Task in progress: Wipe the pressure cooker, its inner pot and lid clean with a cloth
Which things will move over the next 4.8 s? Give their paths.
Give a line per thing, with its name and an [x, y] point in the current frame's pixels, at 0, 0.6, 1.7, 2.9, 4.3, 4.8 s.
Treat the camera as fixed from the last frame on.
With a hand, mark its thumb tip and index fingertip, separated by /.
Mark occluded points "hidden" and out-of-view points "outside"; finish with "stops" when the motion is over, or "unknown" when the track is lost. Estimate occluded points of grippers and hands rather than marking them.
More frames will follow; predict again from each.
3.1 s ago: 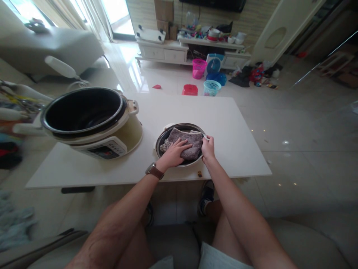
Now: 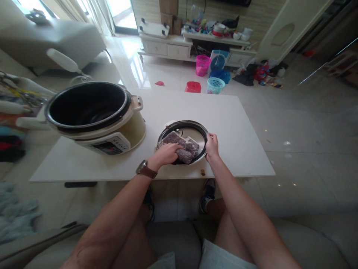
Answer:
grey-purple cloth: [179, 146] [175, 134] [178, 136] [177, 119] [193, 144] [188, 149]
left hand: [173, 154]/[185, 150] [175, 145]/[185, 134] [171, 136]/[176, 127] [181, 130]/[180, 121] [185, 153]/[198, 144] [176, 151]/[185, 149]

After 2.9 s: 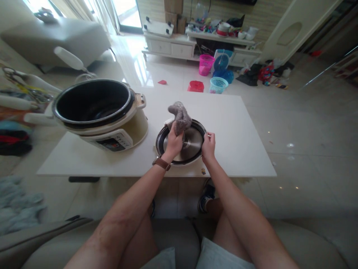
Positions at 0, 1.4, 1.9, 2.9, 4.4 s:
grey-purple cloth: [180, 118] [195, 143] [189, 148] [184, 144] [171, 133]
left hand: [183, 129]/[182, 119] [186, 151]/[200, 143] [178, 149]/[187, 148] [176, 147]/[186, 143] [168, 129]/[169, 124]

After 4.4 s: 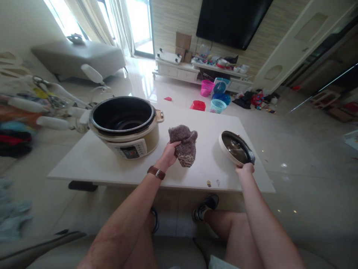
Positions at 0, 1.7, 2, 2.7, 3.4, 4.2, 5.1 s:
grey-purple cloth: [184, 145] hidden hidden hidden [197, 161] [194, 164] [190, 154]
black inner pot: [123, 115] [124, 115] [121, 108] [219, 147] [228, 174] [206, 159] [207, 154]

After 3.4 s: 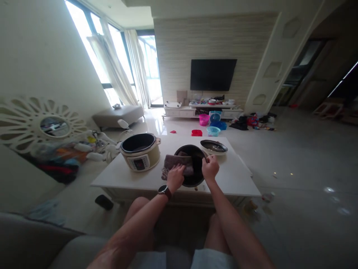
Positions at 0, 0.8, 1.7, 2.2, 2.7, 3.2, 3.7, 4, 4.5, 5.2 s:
grey-purple cloth: [178, 164] [182, 172] [179, 164] [189, 167] [186, 161] [178, 168] [192, 170] [184, 173] [192, 170] [179, 172]
black inner pot: [190, 165] [182, 160] [186, 160] [182, 162] [181, 161] [181, 162] [182, 161] [185, 164] [184, 163] [182, 163]
left hand: [181, 176]/[186, 168] [189, 176]/[193, 172] [183, 175]/[188, 176] [190, 169]/[192, 161] [185, 166]/[190, 158] [183, 175]/[187, 175] [190, 174]/[197, 166] [189, 179]/[196, 178] [193, 173]/[197, 166] [184, 178]/[188, 179]
right hand: [205, 158]/[206, 163] [194, 159]/[194, 162] [202, 164]/[202, 154] [198, 163]/[196, 154] [196, 161]/[194, 154] [197, 161]/[196, 155] [198, 161]/[197, 157] [202, 161]/[202, 155] [199, 161]/[198, 155] [197, 162]/[195, 159]

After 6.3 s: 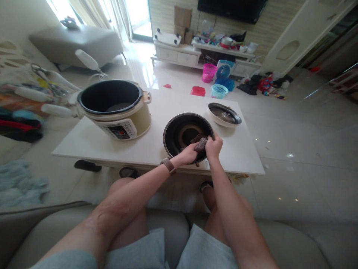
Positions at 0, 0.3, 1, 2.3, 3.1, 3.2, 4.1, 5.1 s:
grey-purple cloth: [199, 144] [178, 145] [185, 149] [183, 148] [190, 149] [187, 150] [201, 146] [183, 147]
left hand: [198, 153]/[206, 145] [186, 155]/[191, 155] [193, 159]/[202, 157] [189, 158]/[195, 160] [191, 157]/[202, 153] [189, 158]/[200, 156] [202, 154]/[209, 142] [186, 158]/[196, 155]
right hand: [210, 136]/[208, 127] [209, 136]/[205, 134] [211, 133]/[208, 127] [213, 136]/[209, 133] [211, 136]/[208, 130] [210, 136]/[209, 128] [210, 134]/[207, 129] [210, 137]/[206, 131]

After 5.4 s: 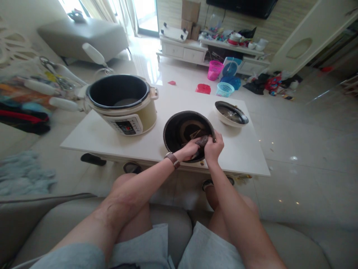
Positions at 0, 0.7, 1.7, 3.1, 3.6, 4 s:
grey-purple cloth: [199, 142] [192, 148] [192, 147] [193, 148] [198, 145] [192, 147]
black inner pot: [189, 136] [196, 140] [192, 138] [198, 140] [192, 135] [198, 139]
left hand: [200, 148]/[209, 140] [196, 157]/[204, 154] [193, 154]/[201, 154] [195, 156]/[204, 156] [199, 150]/[207, 142] [193, 158]/[202, 156]
right hand: [211, 137]/[208, 129] [218, 137]/[215, 129] [214, 136]/[211, 128] [219, 137]/[217, 133] [214, 136]/[211, 133] [217, 136]/[216, 128]

